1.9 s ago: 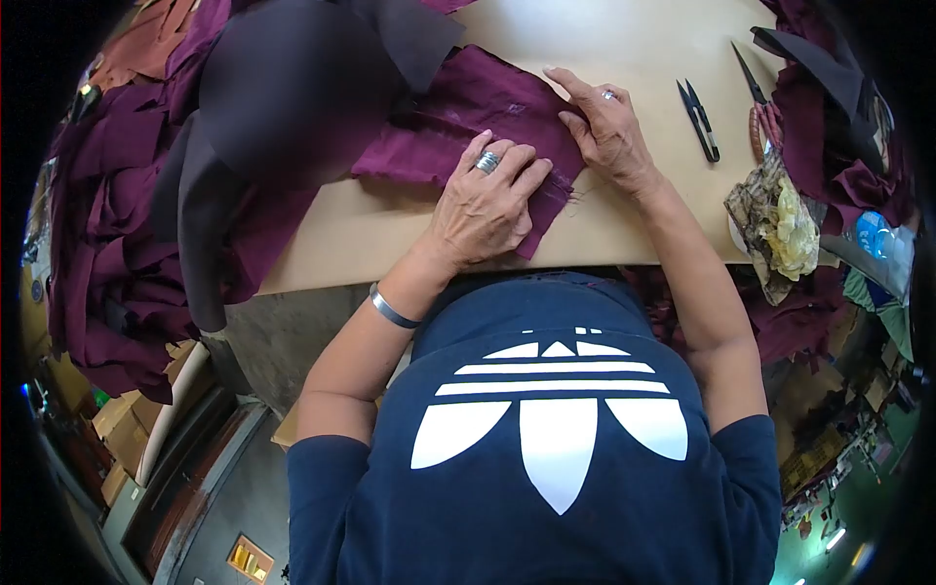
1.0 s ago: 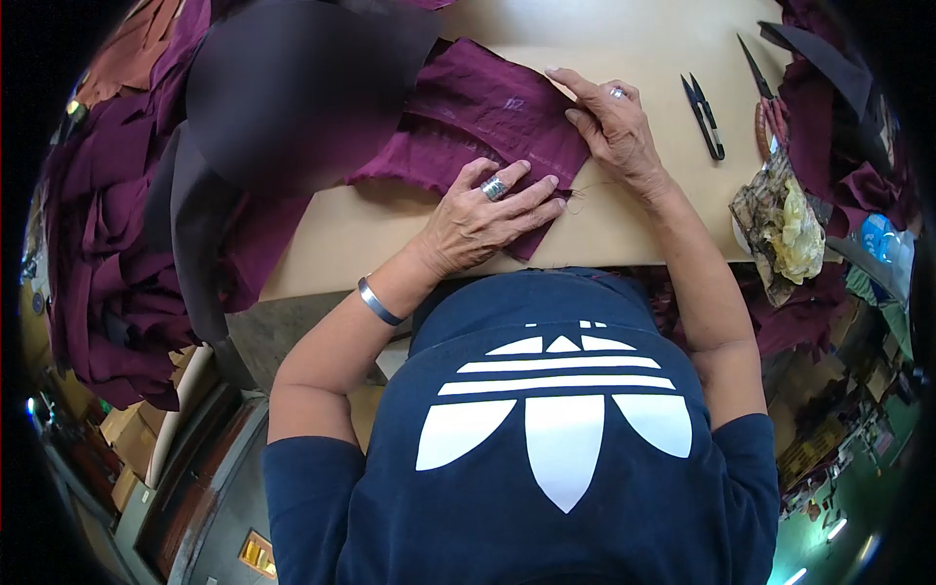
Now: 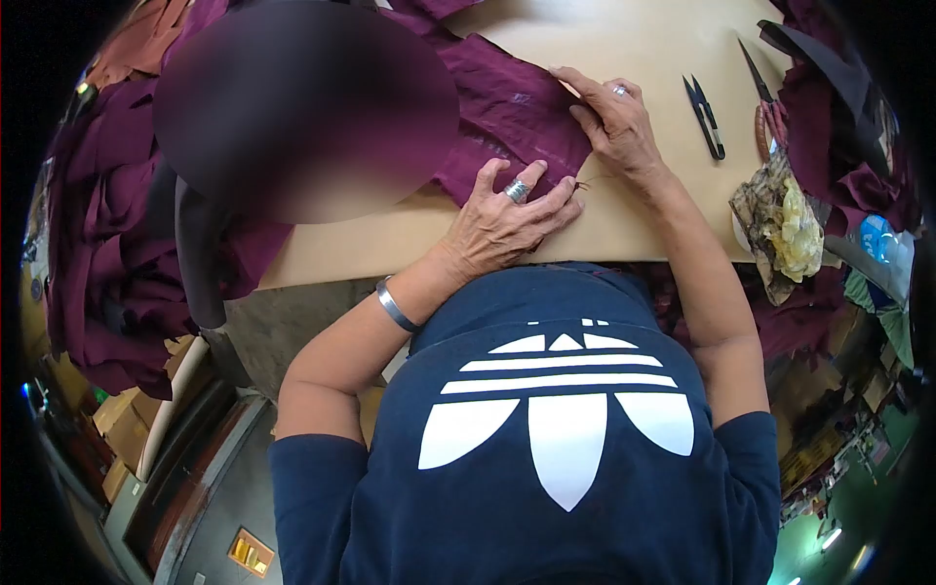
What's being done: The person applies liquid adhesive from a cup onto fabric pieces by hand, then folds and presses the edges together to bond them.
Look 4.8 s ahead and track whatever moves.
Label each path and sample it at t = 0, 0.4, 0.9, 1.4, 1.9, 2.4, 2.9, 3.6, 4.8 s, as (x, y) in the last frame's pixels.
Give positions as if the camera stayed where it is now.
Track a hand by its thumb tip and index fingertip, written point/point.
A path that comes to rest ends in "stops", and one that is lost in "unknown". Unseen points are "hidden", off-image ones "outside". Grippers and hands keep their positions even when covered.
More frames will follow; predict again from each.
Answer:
maroon fabric piece with dark grey lining: (471, 111) (434, 104) (434, 103) (435, 101) (428, 96) (414, 97) (405, 92) (403, 99) (390, 99)
left hand: (543, 221)/(577, 198) (504, 178)/(525, 149) (510, 187)/(545, 160) (499, 179)/(519, 144) (475, 159)/(488, 128) (482, 171)/(506, 136) (452, 155)/(476, 120) (452, 161)/(484, 125) (439, 156)/(472, 119)
right hand: (572, 109)/(553, 72) (557, 98)/(534, 50) (560, 96)/(537, 54) (560, 95)/(537, 55) (530, 79)/(503, 27) (532, 76)/(502, 31) (522, 70)/(490, 11) (503, 140)/(482, 38) (501, 62)/outside

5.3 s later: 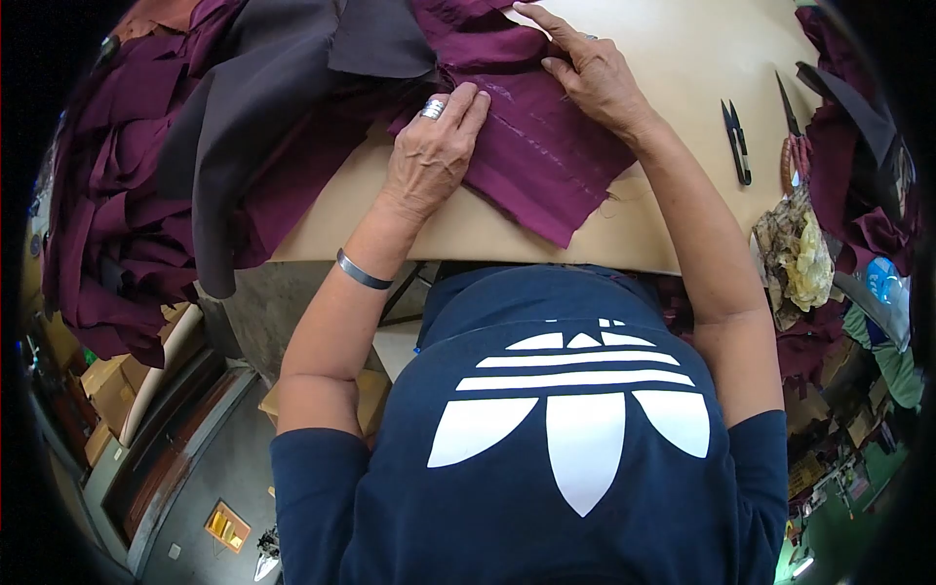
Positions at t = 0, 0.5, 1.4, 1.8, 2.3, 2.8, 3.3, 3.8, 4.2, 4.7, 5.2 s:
maroon fabric piece with dark grey lining: (431, 76) (420, 82) (433, 90) (435, 86) (428, 89) (427, 90) (422, 91) (431, 88) (438, 66) (397, 83) (383, 86)
left hand: (462, 122)/(485, 91) (462, 135)/(503, 106) (418, 85)/(424, 70) (438, 68)/(434, 51) (421, 71)/(410, 41) (419, 71)/(411, 37) (440, 65)/(407, 35) (436, 65)/(403, 45) (436, 91)/(438, 59) (417, 154)/(437, 106) (423, 101)/(421, 143)
right hand: (551, 59)/outside (532, 41)/outside (498, 121)/(444, 98) (497, 127)/(453, 110) (501, 115)/(462, 101) (476, 120)/(451, 109) (470, 118)/(453, 98) (580, 199)/(566, 175) (598, 187)/(567, 160) (640, 89)/(629, 36) (603, 22)/outside

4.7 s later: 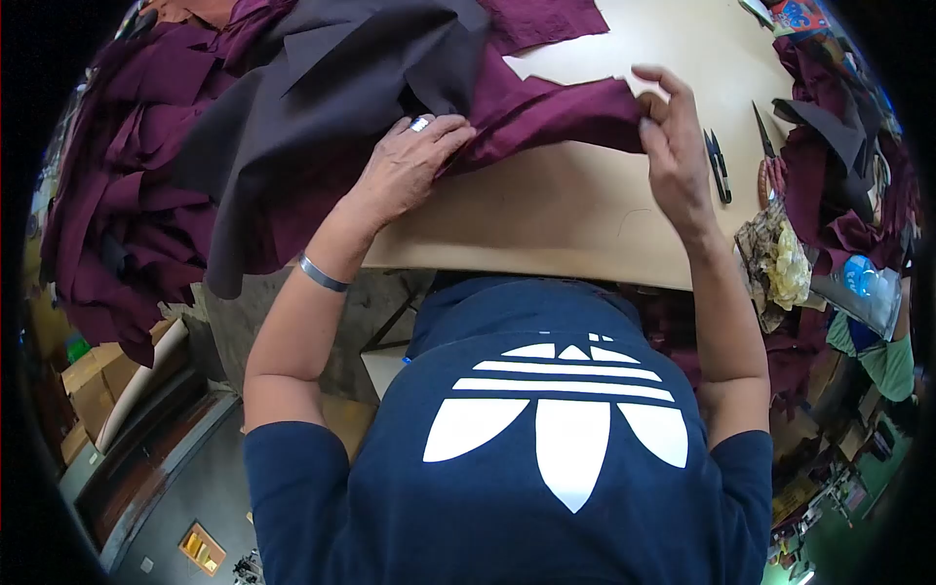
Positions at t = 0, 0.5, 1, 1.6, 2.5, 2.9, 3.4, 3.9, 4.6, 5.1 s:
maroon fabric piece with dark grey lining: (439, 99) (422, 102) (434, 120) (451, 112) (315, 203) (495, 25) (397, 88) (383, 61) (423, 89) (428, 107)
left hand: (441, 169)/(465, 127) (459, 118)/(450, 157) (461, 187)/(465, 180) (473, 170)/(464, 155) (450, 246)/(463, 226) (467, 219)/(474, 207) (201, 63)/(218, 47) (440, 174)/(455, 156) (407, 94)/(422, 73) (374, 125)/(385, 108)
right hand: (640, 116)/(633, 73) (610, 62)/(612, 30) (581, 87)/(584, 58) (542, 166)/(548, 114) (305, 158)/(252, 139) unknown

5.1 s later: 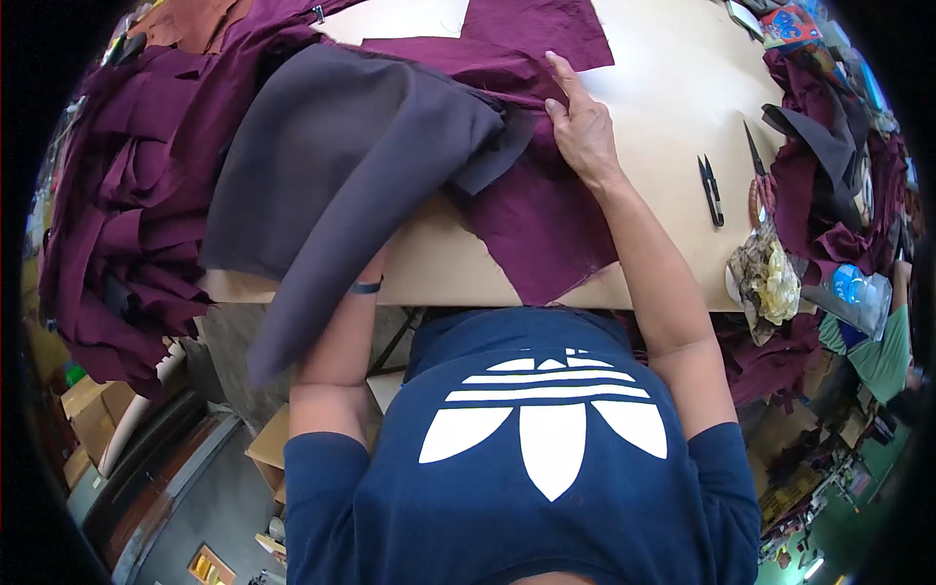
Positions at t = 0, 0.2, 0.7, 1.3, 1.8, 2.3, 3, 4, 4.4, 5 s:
maroon fabric piece with dark grey lining: (431, 146) (438, 142) (433, 154) (472, 160) (493, 139) (509, 135) stops
left hand: (378, 163)/(387, 145) (367, 151)/(374, 136) (361, 178)/(360, 162) (584, 239)/(589, 234) (575, 190)/(600, 176) (583, 187)/(594, 181) (589, 193)/(603, 189) (591, 201)/(600, 203) (607, 209)/(612, 209) (607, 218)/(626, 231)
right hand: (539, 102)/(556, 51) (544, 76)/(558, 23) (561, 130)/(597, 77) (631, 180)/(646, 137) (641, 175)/(652, 137) (643, 175)/(650, 140) (643, 175)/(650, 140) (641, 172)/(644, 138) stops

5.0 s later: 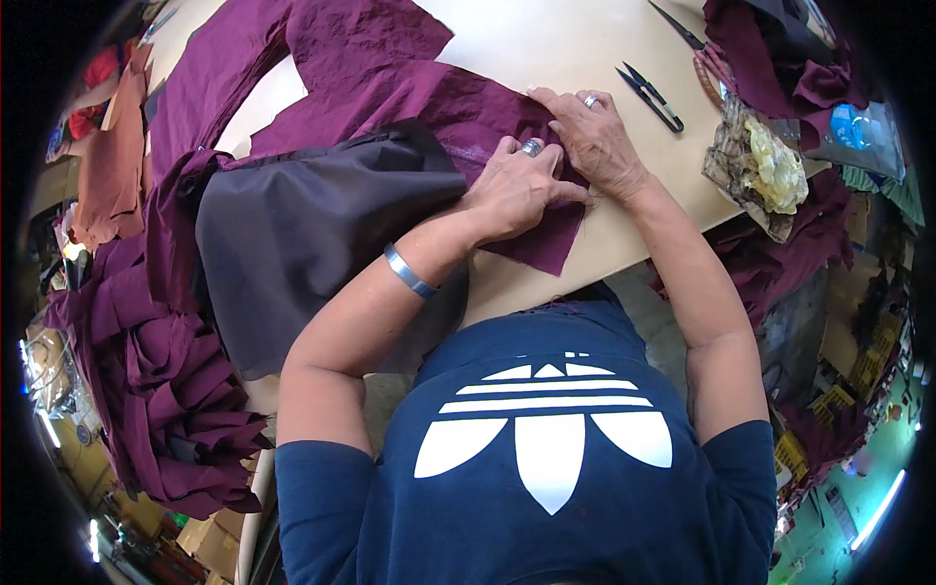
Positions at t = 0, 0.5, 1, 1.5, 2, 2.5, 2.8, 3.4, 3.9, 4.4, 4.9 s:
maroon fabric piece with dark grey lining: (407, 168) (391, 163) (380, 167) (366, 172) (353, 170) (342, 167) (332, 164) (329, 164) (326, 169) (358, 194) (345, 207)
left hand: (546, 193)/(574, 195) (486, 166)/(495, 157) (487, 177)/(491, 171) (467, 177)/(470, 169) (447, 171)/(449, 162) (431, 169)/(430, 161) (421, 166)/(424, 157) (409, 167)/(412, 159) (404, 171)/(411, 160) (439, 209)/(446, 191) (385, 196)/(368, 170)
right hand: (552, 124)/(530, 88) (554, 120)/(528, 89) (555, 123)/(529, 90) (555, 121)/(529, 88) (556, 121)/(529, 90) (554, 121)/(529, 90) (555, 121)/(529, 90) (556, 121)/(530, 92) (557, 124)/(530, 92) (468, 128)/(445, 72) (427, 106)/(403, 60)

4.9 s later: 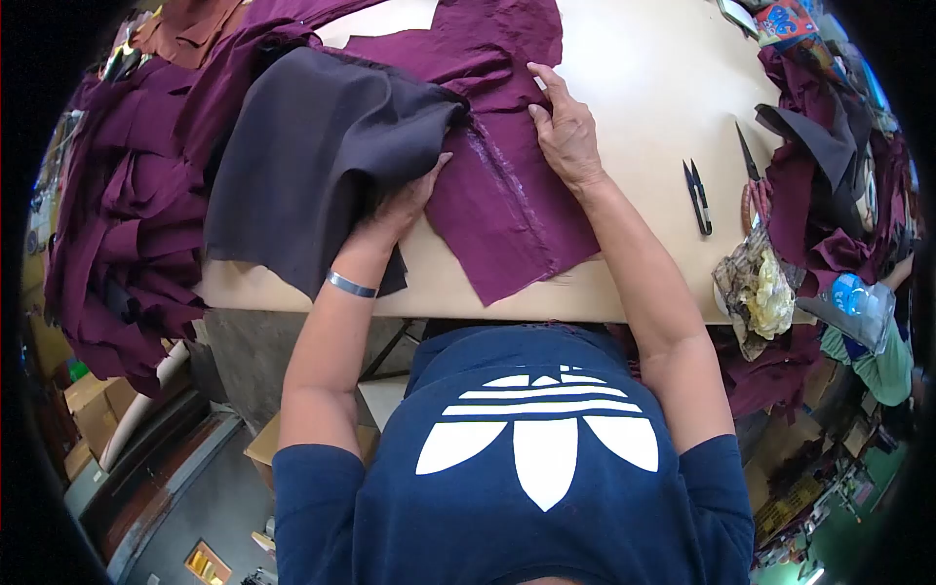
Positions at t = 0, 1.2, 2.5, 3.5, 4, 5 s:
maroon fabric piece with dark grey lining: (409, 146) (445, 162) (448, 161) (442, 171) stops
left hand: (447, 158)/(445, 128) (564, 245)/(577, 235) (548, 246)/(570, 222) (547, 260)/(576, 246) (530, 231)/(552, 209) (511, 210)/(538, 189)
right hand: (528, 106)/(537, 59) (608, 219)/(618, 166) (609, 216)/(619, 168) (602, 199)/(607, 147) (602, 201)/(605, 148) (587, 159)/(598, 104)

